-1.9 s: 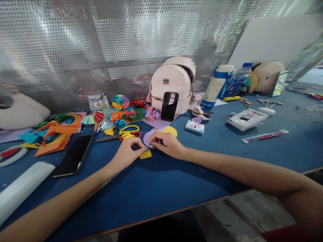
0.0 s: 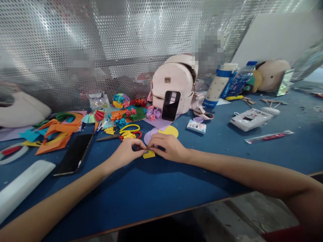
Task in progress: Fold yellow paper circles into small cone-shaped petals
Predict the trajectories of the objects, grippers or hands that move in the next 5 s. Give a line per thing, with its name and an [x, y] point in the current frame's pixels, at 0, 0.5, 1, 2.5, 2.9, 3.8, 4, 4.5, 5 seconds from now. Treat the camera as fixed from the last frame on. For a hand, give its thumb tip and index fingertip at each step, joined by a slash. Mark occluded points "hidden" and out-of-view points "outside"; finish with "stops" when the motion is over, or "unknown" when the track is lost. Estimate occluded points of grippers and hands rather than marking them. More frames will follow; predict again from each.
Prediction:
folded yellow paper petal: [149, 154] [148, 153] [149, 153] [149, 150] [148, 146] [148, 142] [147, 141] stops
thin metal needle: hidden hidden hidden hidden hidden hidden hidden [166, 132] [158, 144]
left hand: [146, 151]/[146, 153] [146, 152]/[145, 154] [145, 151]/[146, 153] [145, 148]/[147, 150] [144, 145]/[146, 148] [146, 146]/[148, 141] [145, 145]/[145, 139] [141, 143]/[139, 142] [141, 144]/[141, 141]
right hand: [150, 147]/[150, 150] [150, 148]/[150, 152] [149, 147]/[150, 149] [151, 145]/[152, 146] [150, 144]/[151, 146] [152, 143]/[152, 143] [152, 145]/[152, 145] [163, 122]/[166, 128] [159, 128]/[161, 136]

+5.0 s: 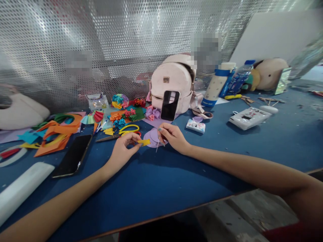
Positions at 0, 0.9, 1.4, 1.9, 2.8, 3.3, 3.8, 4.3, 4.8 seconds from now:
folded yellow paper petal: [145, 143] [147, 150] [148, 151] [148, 156] stops
left hand: [141, 144]/[141, 142] [144, 147]/[148, 149] [144, 147]/[146, 149] [148, 151]/[145, 151] [144, 150]/[146, 148] [147, 153]/[146, 147] [150, 153]/[145, 148] [147, 152]/[147, 157] [148, 155]/[143, 157]
right hand: [158, 128]/[160, 136] [150, 142]/[150, 144] [151, 144]/[149, 146] [149, 149]/[148, 149] [150, 146]/[150, 147] [149, 149]/[149, 151] [148, 151]/[148, 153] [149, 149]/[149, 151] [148, 152]/[149, 153]

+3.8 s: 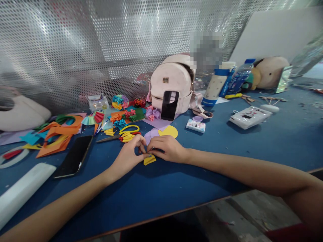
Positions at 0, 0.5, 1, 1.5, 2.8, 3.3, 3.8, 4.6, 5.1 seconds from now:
folded yellow paper petal: [149, 159] [150, 158] [148, 158] [150, 155] [148, 151] [150, 148] [149, 148] [148, 149] [144, 146]
left hand: [150, 153]/[145, 148] [148, 152]/[147, 157] [148, 155]/[144, 157] [146, 152]/[146, 156] [144, 148]/[144, 152] [144, 147]/[146, 149] [144, 146]/[145, 149] [145, 149]/[147, 144] [142, 147]/[144, 147]
right hand: [149, 151]/[148, 153] [150, 149]/[149, 151] [148, 152]/[149, 153] [150, 148]/[151, 151] [151, 146]/[151, 148] [152, 145]/[152, 147] [152, 144]/[151, 147] [152, 145]/[150, 148] [151, 141]/[152, 143]

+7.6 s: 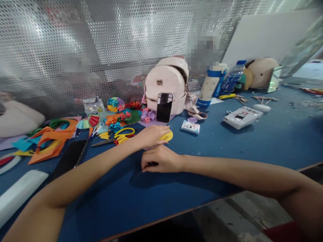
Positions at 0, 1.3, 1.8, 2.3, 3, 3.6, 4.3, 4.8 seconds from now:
yellow paper circle: [166, 135] [135, 132] [140, 142] [135, 143] [137, 145] [137, 144] [139, 140] [138, 149]
left hand: [166, 143]/[171, 134] [134, 132]/[134, 127] [139, 147]/[140, 137] [137, 141]/[141, 140] [135, 142]/[138, 140] [136, 142]/[138, 139] [136, 144]/[139, 138] [142, 155]/[142, 153]
right hand: [143, 171]/[145, 172] [147, 148]/[148, 149] [146, 142]/[151, 135] [149, 135]/[148, 133] [154, 126]/[159, 127] [159, 125]/[156, 118] [149, 145]/[147, 145] [147, 152]/[145, 151]

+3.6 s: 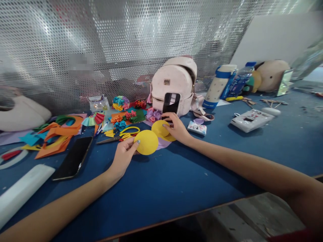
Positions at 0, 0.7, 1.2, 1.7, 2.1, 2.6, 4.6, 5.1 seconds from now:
thin metal needle: hidden hidden hidden hidden [152, 168] [158, 141] stops
yellow paper circle: [146, 142] [148, 138] [146, 149] [147, 146] [148, 148] [146, 156] [145, 160] [144, 161]
left hand: [143, 141]/[144, 138] [143, 143]/[145, 137] [148, 154]/[148, 152] [140, 149]/[143, 150] [138, 153]/[142, 152] [132, 167]/[144, 166] unknown
right hand: [165, 125]/[162, 117] [156, 144]/[153, 144] [154, 151]/[151, 150] [153, 156]/[153, 153] [155, 158]/[156, 157] [163, 137]/[163, 137] [159, 171]/[148, 168] [160, 172]/[148, 167]

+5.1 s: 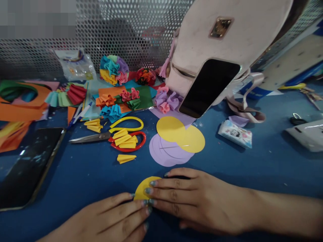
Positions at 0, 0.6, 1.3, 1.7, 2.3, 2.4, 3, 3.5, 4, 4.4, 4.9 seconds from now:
yellow paper circle: [147, 188] [145, 197] [153, 193] [157, 186] [161, 195] [156, 197] [165, 204] [160, 194] [156, 188] [156, 185] [156, 183]
right hand: [175, 226]/[152, 204] [177, 228]/[152, 206] [191, 216]/[163, 196] [197, 209]/[169, 190] [190, 202]/[166, 188] [190, 201]/[166, 186] [191, 221]/[179, 207] [180, 206]/[174, 202] [171, 188]/[174, 192] [171, 184]/[173, 188] [173, 184]/[173, 188]

